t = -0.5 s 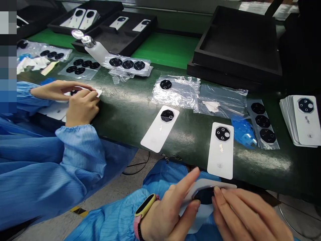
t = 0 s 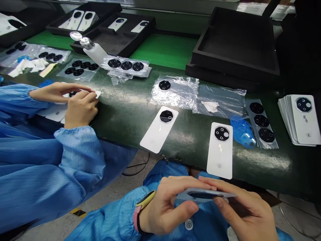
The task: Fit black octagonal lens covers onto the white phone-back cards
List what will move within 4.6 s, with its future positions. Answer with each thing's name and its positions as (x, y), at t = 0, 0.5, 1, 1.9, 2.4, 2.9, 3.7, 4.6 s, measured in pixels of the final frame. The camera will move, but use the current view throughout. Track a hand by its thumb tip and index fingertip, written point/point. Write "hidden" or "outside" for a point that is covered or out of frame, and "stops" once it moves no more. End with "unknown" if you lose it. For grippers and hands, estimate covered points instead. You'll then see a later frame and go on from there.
white phone-back card: (206, 196) (209, 195) (210, 196) (210, 206) (214, 205) (208, 188) (150, 135) (148, 132)
black octagonal lens cover: (206, 195) (208, 196) (209, 197) (208, 182) (211, 181) (207, 164) (155, 118) (155, 117)
black octagonal lens cover: (165, 85) (165, 85) (165, 85) (165, 85) (165, 85) (165, 85) (165, 85) (182, 124)
left hand: (202, 205)/(222, 187) (207, 193)/(219, 192) (207, 192)/(218, 191) (201, 172)/(208, 157) (205, 174)/(208, 150) (207, 165)/(206, 141) (150, 108)/(151, 106) (170, 115)/(170, 124)
right hand: (208, 194)/(205, 181) (209, 195)/(204, 186) (208, 194)/(202, 185) (218, 179)/(203, 171) (223, 173)/(209, 156) (212, 164)/(210, 143) (169, 93)/(168, 86) (190, 125)/(167, 95)

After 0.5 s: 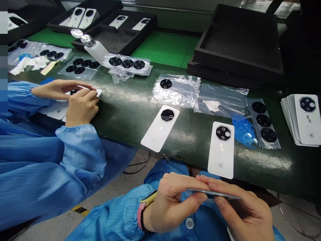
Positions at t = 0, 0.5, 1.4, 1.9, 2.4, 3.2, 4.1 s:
white phone-back card: (211, 195) (211, 196) (211, 206) (215, 205) (209, 187) (151, 134) (149, 131)
black octagonal lens cover: (210, 195) (210, 196) (210, 182) (212, 180) (208, 164) (156, 117) (156, 116)
black octagonal lens cover: (166, 84) (166, 84) (166, 84) (166, 84) (166, 84) (166, 84) (184, 123)
left hand: (209, 193)/(222, 192) (209, 192)/(220, 191) (203, 171)/(210, 157) (207, 173)/(210, 150) (209, 164)/(207, 140) (152, 107)/(153, 105) (172, 114)/(171, 123)
right hand: (211, 194)/(206, 186) (210, 193)/(204, 185) (220, 179)/(204, 170) (225, 173)/(211, 155) (214, 164)/(212, 143) (170, 91)/(169, 85) (191, 124)/(169, 93)

